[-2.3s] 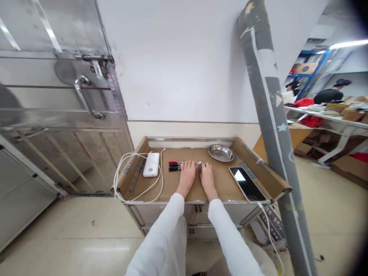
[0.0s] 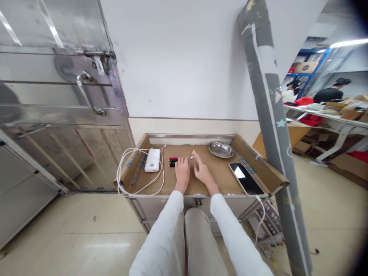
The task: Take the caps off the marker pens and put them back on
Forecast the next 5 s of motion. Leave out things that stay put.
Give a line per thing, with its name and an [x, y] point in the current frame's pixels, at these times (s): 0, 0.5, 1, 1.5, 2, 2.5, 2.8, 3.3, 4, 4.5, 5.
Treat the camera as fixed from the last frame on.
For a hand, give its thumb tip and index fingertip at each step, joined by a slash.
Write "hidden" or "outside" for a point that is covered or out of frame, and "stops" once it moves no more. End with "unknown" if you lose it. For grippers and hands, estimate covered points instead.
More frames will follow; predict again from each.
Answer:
black marker pen: [188, 160] [182, 163] [176, 166] [176, 166] [176, 166] [176, 166] [181, 167] [195, 162] [195, 159] [197, 161] [198, 162]
left hand: [189, 162]/[188, 161] [182, 166]/[181, 163] [189, 166]/[191, 166] [193, 168]/[196, 171] [192, 169]/[195, 172] [185, 166]/[188, 165] [183, 167]/[184, 164] [196, 163]/[196, 160] [193, 158]/[191, 155] [191, 156]/[189, 154] [187, 155]/[186, 153]
right hand: [196, 166]/[195, 152] [198, 166]/[193, 162] stops

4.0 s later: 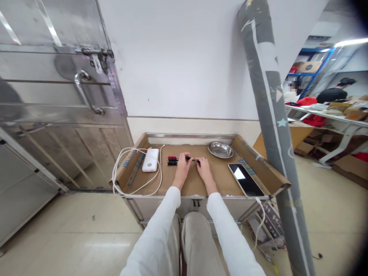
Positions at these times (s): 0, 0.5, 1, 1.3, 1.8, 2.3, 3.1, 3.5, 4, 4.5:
black marker pen: [173, 164] [173, 164] [173, 164] [173, 164] [173, 164] [173, 164] [173, 164] [175, 165] [191, 166] [193, 164]
left hand: [192, 158]/[189, 155] [189, 156]/[187, 154] [185, 155]/[184, 153] [190, 159]/[191, 159] [192, 165]/[192, 163] [191, 163]/[189, 161] [177, 166]/[177, 163] [177, 165]/[176, 162] [190, 165]/[189, 163] [191, 162]/[190, 160]

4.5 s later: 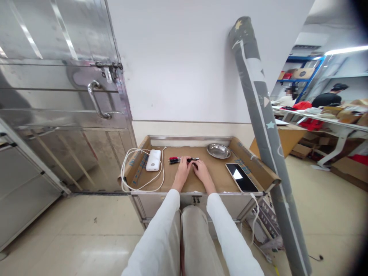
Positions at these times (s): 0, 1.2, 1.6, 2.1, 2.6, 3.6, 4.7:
right hand: [195, 165]/[191, 162] [195, 164]/[193, 163] [195, 164]/[193, 163] [195, 165]/[192, 163] [194, 164]/[192, 162] [200, 161]/[198, 161] [197, 163]/[193, 162]

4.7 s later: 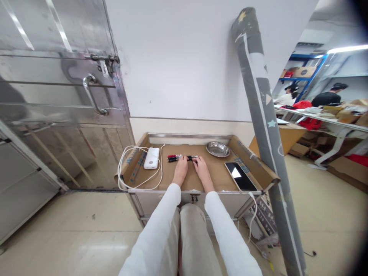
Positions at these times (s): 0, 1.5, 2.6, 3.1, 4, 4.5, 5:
black marker pen: [174, 161] [174, 161] [175, 160] [190, 161] stops
left hand: [187, 162]/[189, 161] [185, 164]/[187, 162] [183, 161]/[181, 159] [190, 162]/[190, 158] [184, 158]/[185, 156] stops

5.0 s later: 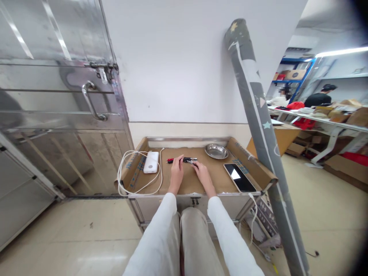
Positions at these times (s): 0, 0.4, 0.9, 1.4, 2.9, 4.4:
black marker pen: [171, 162] [171, 162] [171, 162] [171, 162] [177, 162] [189, 161]
left hand: [182, 161]/[184, 156] [180, 160]/[182, 156] [187, 166]/[190, 165] [188, 166]/[190, 166] [176, 164]/[177, 162] [186, 160]/[184, 156]

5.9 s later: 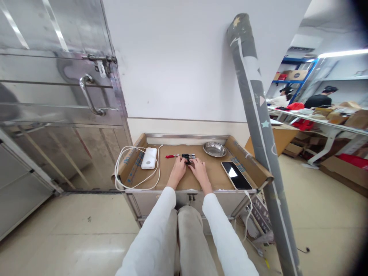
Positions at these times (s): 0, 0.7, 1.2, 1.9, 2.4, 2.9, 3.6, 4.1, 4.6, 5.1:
red marker pen: [172, 156] [172, 156] [172, 156] [174, 158] [188, 161] [187, 159] [186, 158] [189, 166] [188, 163] [189, 162]
left hand: [184, 163]/[188, 163] [185, 164]/[185, 165] [177, 161]/[177, 157] [174, 161]/[174, 161] [187, 162]/[189, 159] [184, 159]/[186, 155] [180, 158]/[182, 155] [187, 167]/[188, 166] [186, 164]/[187, 163] [185, 164]/[187, 164]

